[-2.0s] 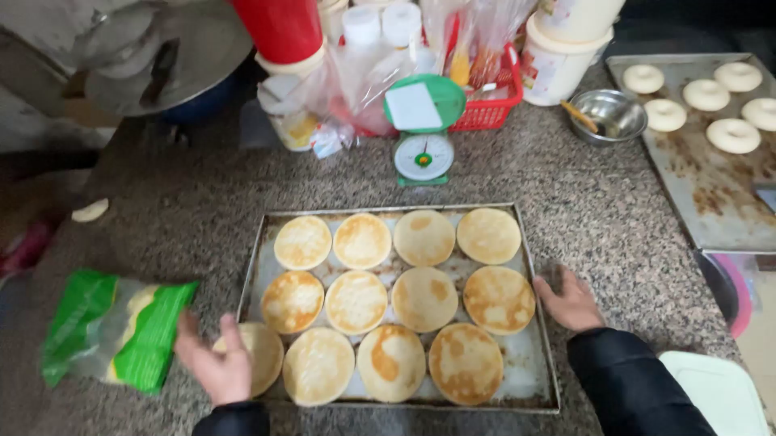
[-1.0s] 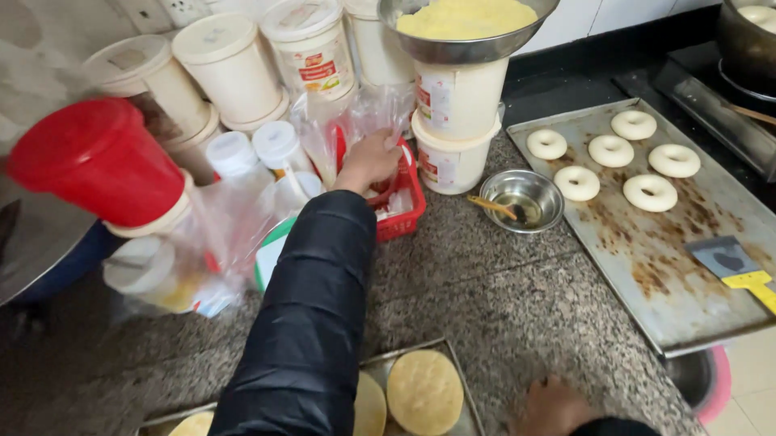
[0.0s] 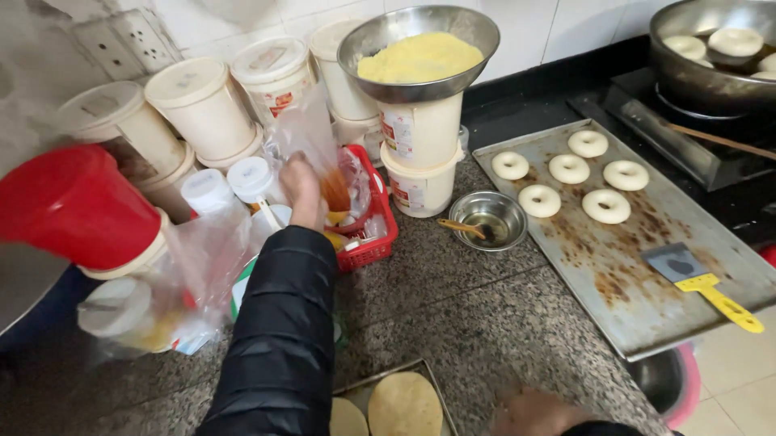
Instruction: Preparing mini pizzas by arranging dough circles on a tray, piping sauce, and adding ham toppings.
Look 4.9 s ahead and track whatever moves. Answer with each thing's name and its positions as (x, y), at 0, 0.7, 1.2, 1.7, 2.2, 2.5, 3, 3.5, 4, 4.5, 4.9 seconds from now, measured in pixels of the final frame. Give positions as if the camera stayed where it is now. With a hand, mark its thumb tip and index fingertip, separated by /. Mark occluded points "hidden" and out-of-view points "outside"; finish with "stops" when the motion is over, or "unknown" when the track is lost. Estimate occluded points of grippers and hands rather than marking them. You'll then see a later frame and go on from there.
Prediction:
clear piping bag of red sauce: (325, 172) (449, 329) outside outside outside outside outside hidden hidden hidden hidden
left hand: (302, 154)/(309, 159) (397, 344)/(414, 318) outside outside outside outside outside unknown
right hand: outside/(514, 421) outside/(501, 336) outside outside outside outside outside unknown

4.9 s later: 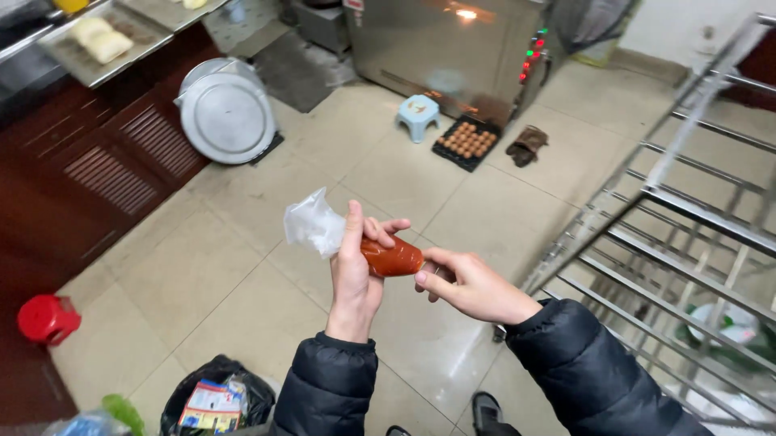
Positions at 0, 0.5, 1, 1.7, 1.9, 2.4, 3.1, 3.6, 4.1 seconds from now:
clear piping bag of red sauce: (373, 251) (528, 271) (552, 314) outside outside outside outside hidden hidden
left hand: (349, 205)/(369, 242) (489, 221)/(507, 257) (483, 263)/(509, 302) outside outside outside outside (294, 102)/(264, 92) outside
right hand: (418, 276)/(407, 270) (532, 294)/(505, 256) (548, 324)/(512, 295) outside outside outside (240, 303)/(242, 314) (273, 92)/(267, 97) outside

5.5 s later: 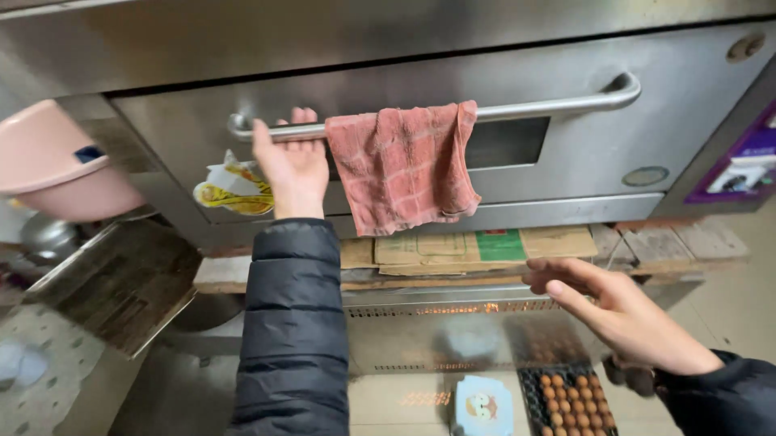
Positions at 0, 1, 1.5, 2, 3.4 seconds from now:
steel oven door with window and bar handle: (436, 148) (435, 209) (434, 225) outside outside
left hand: (255, 121)/(282, 118) (268, 267)/(296, 268) (316, 313)/(318, 295) (314, 334)/(330, 327) outside
right hand: (550, 287)/(525, 269) (486, 373)/(454, 375) (446, 393)/(422, 396) (358, 420)/(343, 426) outside

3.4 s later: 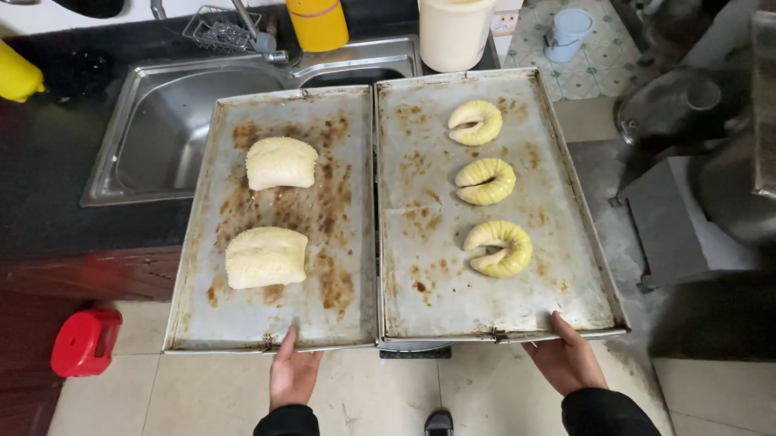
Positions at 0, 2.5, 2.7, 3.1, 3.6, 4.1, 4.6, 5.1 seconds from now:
metal baking tray with two crumb-topped buns: (279, 218) (237, 259) (259, 255) (395, 244) hidden hidden hidden hidden
metal baking tray with three croissants: (487, 203) hidden (492, 192) (641, 238) hidden hidden hidden hidden
left hand: (293, 330)/(296, 315) (258, 314)/(243, 285) (278, 301)/(273, 275) (381, 276)/(375, 282) outside outside outside outside

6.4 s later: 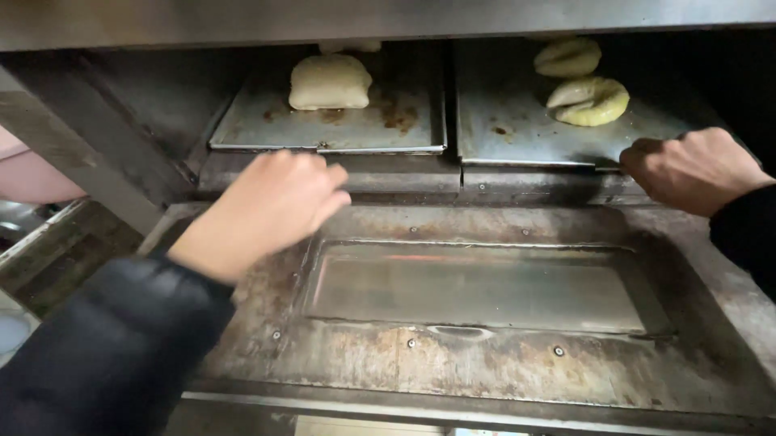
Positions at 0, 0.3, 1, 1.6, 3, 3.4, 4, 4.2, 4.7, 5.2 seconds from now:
steel oven door with window and bar handle: (473, 291) (473, 291) (473, 291) (482, 292) (492, 157) stops
left hand: (347, 198)/(322, 193) (308, 300)/(303, 267) unknown
right hand: (653, 165)/(652, 166) (639, 146)/(643, 152) (613, 161)/(648, 173) outside outside outside outside outside outside outside

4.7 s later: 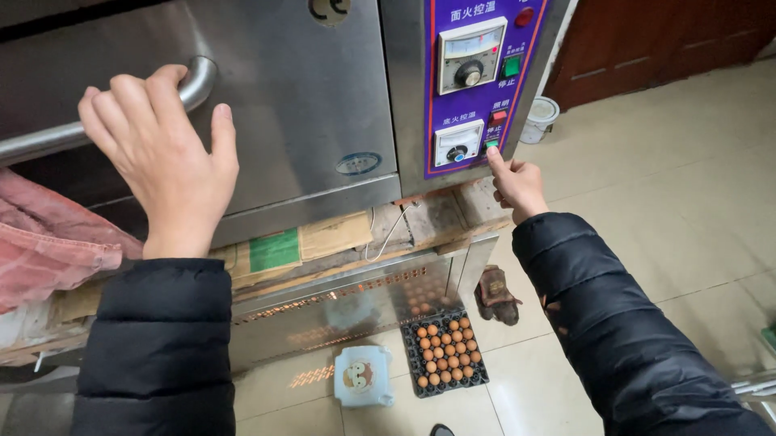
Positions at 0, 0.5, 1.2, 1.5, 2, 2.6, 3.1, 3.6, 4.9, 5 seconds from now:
left hand: (223, 110)/(181, 82) (223, 112)/(180, 82) (228, 122)/(180, 81) (231, 126)/(180, 77) (483, 302)/(470, 254) outside unknown
right hand: (490, 146)/(507, 176) (490, 144)/(512, 173) (491, 142)/(510, 169) (505, 183)/(510, 193) (550, 314)/(530, 324) outside unknown

